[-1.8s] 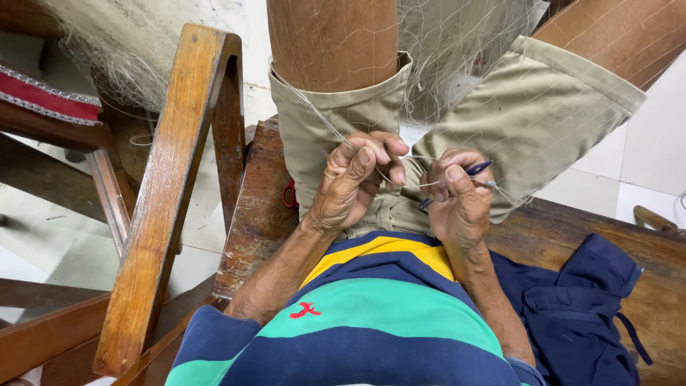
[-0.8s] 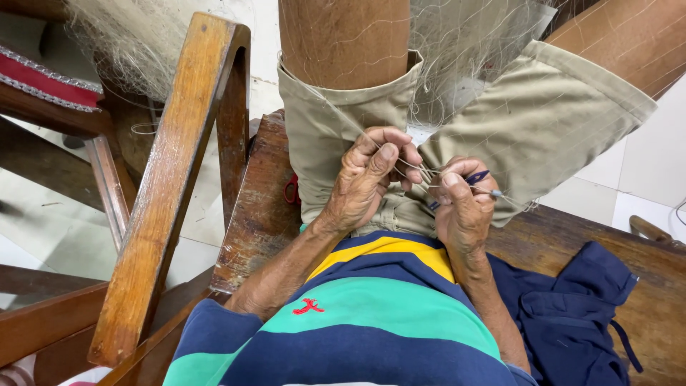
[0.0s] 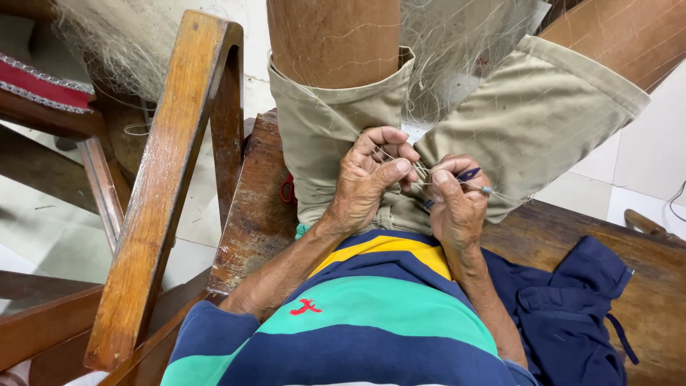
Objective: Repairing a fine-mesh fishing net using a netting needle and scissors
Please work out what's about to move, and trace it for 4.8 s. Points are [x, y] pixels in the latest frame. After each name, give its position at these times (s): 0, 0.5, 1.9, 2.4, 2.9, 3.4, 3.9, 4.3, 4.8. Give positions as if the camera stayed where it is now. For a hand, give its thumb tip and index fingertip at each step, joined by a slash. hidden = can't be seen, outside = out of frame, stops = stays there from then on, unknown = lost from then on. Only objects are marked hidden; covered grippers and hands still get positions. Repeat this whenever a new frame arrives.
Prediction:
dark blue netting needle: [459, 180] [464, 176] [439, 189] [442, 196] [472, 198] [465, 206] [389, 147] [386, 121] [429, 148]
fine-mesh fishing net with weighted edge cord: [439, 94] [441, 93] [434, 68] [434, 60] [441, 56] stops
left hand: [407, 163]/[403, 136] [421, 155]/[414, 119] [423, 120]/[414, 97] [417, 111]/[415, 92] [419, 187]/[416, 170] [466, 212]/[478, 195] [395, 139]/[404, 133] [381, 112]/[397, 110] [426, 140]/[444, 144]
right hand: [438, 172]/[440, 170] [444, 167]/[444, 163] [428, 188]/[417, 178] [450, 179]/[428, 171] [502, 192]/[463, 163] [483, 222]/[462, 154] [413, 207]/[410, 189] [465, 188]/[456, 196] [487, 207]/[501, 172]

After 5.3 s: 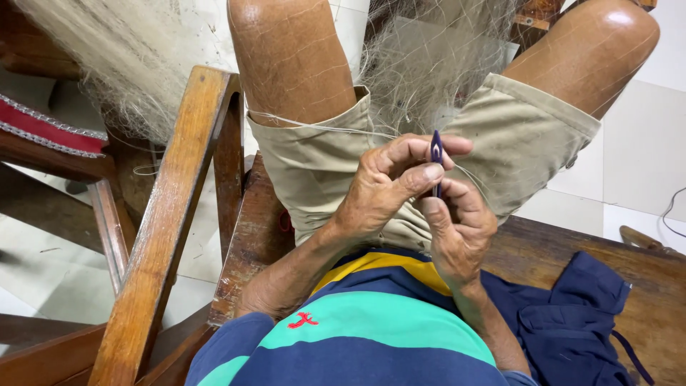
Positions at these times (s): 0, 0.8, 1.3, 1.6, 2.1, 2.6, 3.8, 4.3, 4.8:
dark blue netting needle: [436, 172] [461, 180] [466, 185] [456, 186] [454, 185] [448, 188] [470, 173] [472, 173] [456, 174]
left hand: [439, 171]/[449, 169] [422, 182]/[422, 183] [388, 191]/[390, 196] [373, 167]/[376, 180] [329, 125]/[331, 137] [335, 111]/[328, 118] [349, 215]/[343, 226] [370, 243]/[373, 241] [437, 197]/[435, 182]
right hand: [430, 198]/[434, 187] [464, 191]/[454, 184] [469, 191]/[451, 185] [460, 195]/[439, 191] [461, 193]/[442, 192] [460, 198]/[444, 203] [475, 188]/[455, 187] [476, 185]/[460, 183] [454, 193]/[454, 185]

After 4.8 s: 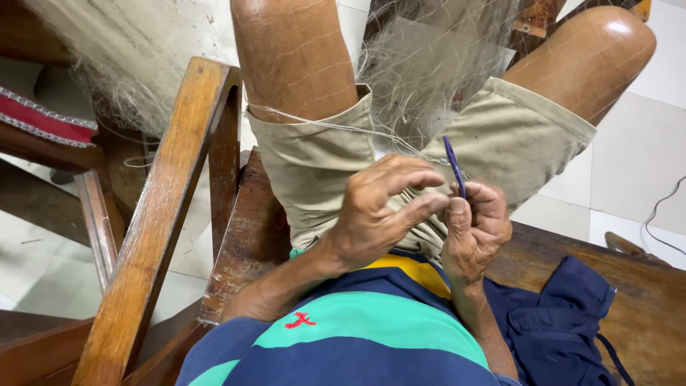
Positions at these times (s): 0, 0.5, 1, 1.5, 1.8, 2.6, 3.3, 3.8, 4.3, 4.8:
dark blue netting needle: [458, 177] [439, 180] [436, 189] [445, 201] [444, 201] [447, 205] [437, 202] [433, 211] [431, 202] [432, 203]
left hand: [443, 200]/[440, 184] [444, 187]/[435, 193] [432, 198]/[427, 211] [437, 207]/[434, 216] [437, 207]/[436, 210] [442, 209]/[436, 205] [434, 207]/[433, 198] [433, 219]/[424, 214] [431, 212]/[424, 207] [430, 214]/[424, 209]
right hand: [455, 196]/[455, 188] [430, 204]/[437, 196] [468, 203]/[482, 186] [469, 201]/[474, 197] [485, 206]/[489, 201] [459, 205]/[469, 208] [482, 219]/[487, 223] [513, 203]/[517, 209] [511, 226]/[505, 217] [494, 202]/[502, 212]

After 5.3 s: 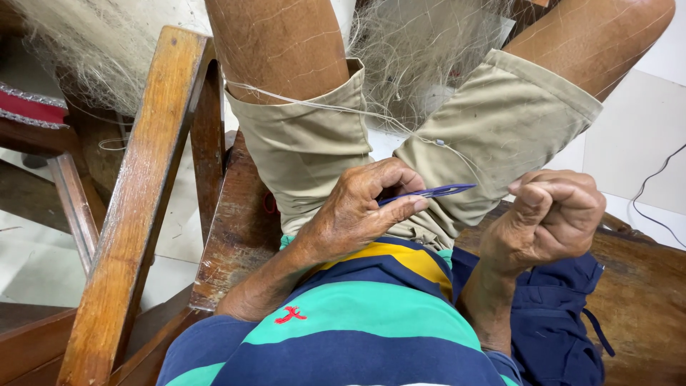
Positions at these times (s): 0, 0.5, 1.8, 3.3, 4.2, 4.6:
dark blue netting needle: [427, 193] [427, 195] [419, 173] [418, 172] [418, 175] [421, 178]
left hand: [426, 202]/[417, 199] [426, 204]/[417, 205] [414, 181]/[417, 172] [409, 180]/[411, 172] [409, 183]/[413, 179] [411, 181]/[416, 175]
right hand: [540, 180]/[533, 195] [539, 171]/[535, 183] [519, 187]/[519, 191] [500, 226]/[499, 226] [548, 262]/[552, 233] [463, 178]/[469, 176]

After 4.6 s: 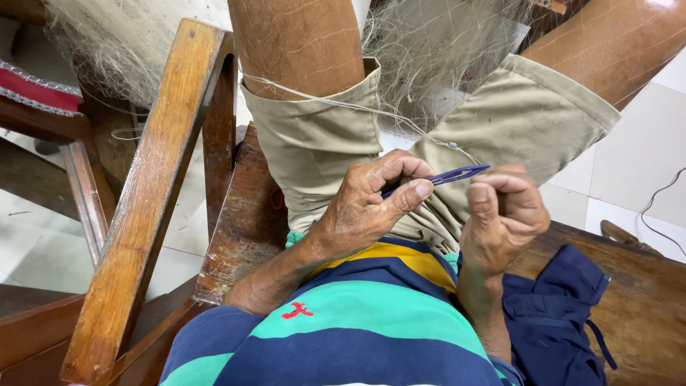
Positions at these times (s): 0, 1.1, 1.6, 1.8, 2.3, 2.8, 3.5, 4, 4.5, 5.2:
dark blue netting needle: [435, 180] [453, 184] [451, 180] [450, 176] [442, 168] [440, 169] [432, 153] [434, 166] [429, 168] [428, 174]
left hand: [425, 182]/[431, 176] [443, 189]/[446, 179] [441, 186]/[445, 178] [440, 183]/[442, 175] [435, 174]/[435, 169] [431, 173]/[438, 164] [426, 161]/[430, 152] [426, 175]/[428, 163] [422, 175]/[426, 170] [425, 178]/[429, 171]
right hand: [476, 181]/[483, 180] [459, 183]/[461, 192] [457, 179]/[461, 191] [462, 181]/[463, 189] [480, 221]/[484, 218] [428, 238]/[440, 230] [417, 201]/[421, 198] [439, 175]/[445, 176] [515, 175]/[523, 177] [440, 171]/[442, 174]

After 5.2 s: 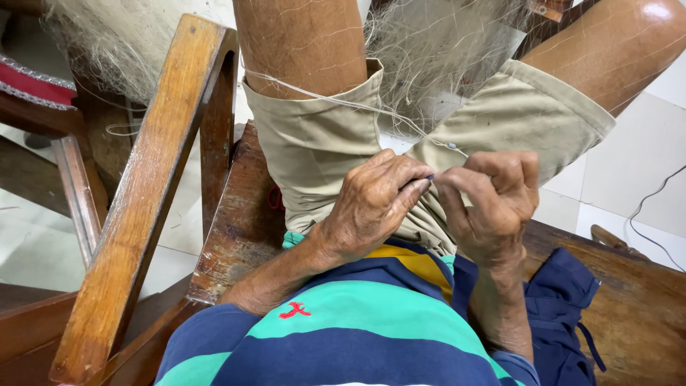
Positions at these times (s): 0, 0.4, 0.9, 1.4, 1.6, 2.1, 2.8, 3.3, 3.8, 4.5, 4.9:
dark blue netting needle: [431, 177] [435, 176] [435, 173] [360, 135] [353, 139] [402, 151] [406, 140] [395, 140] [380, 142] [389, 128] [396, 114]
left hand: [427, 181]/[432, 174] [430, 182]/[433, 184] [428, 178]/[432, 179] [363, 147]/[370, 143] [358, 154]/[366, 151] [396, 161]/[405, 163] [403, 149]/[410, 146] [400, 148]/[400, 152] [387, 145]/[389, 148] [393, 129]/[392, 128] [396, 119]/[393, 117]
right hand: [442, 174]/[444, 177] [484, 164]/[489, 168] [495, 168]/[496, 171] [467, 173]/[466, 174] [430, 179]/[428, 183] [432, 162]/[435, 167] [436, 149]/[438, 153] [442, 142]/[443, 143] [427, 164]/[419, 152] [449, 139]/[429, 124] [463, 142]/[430, 122]

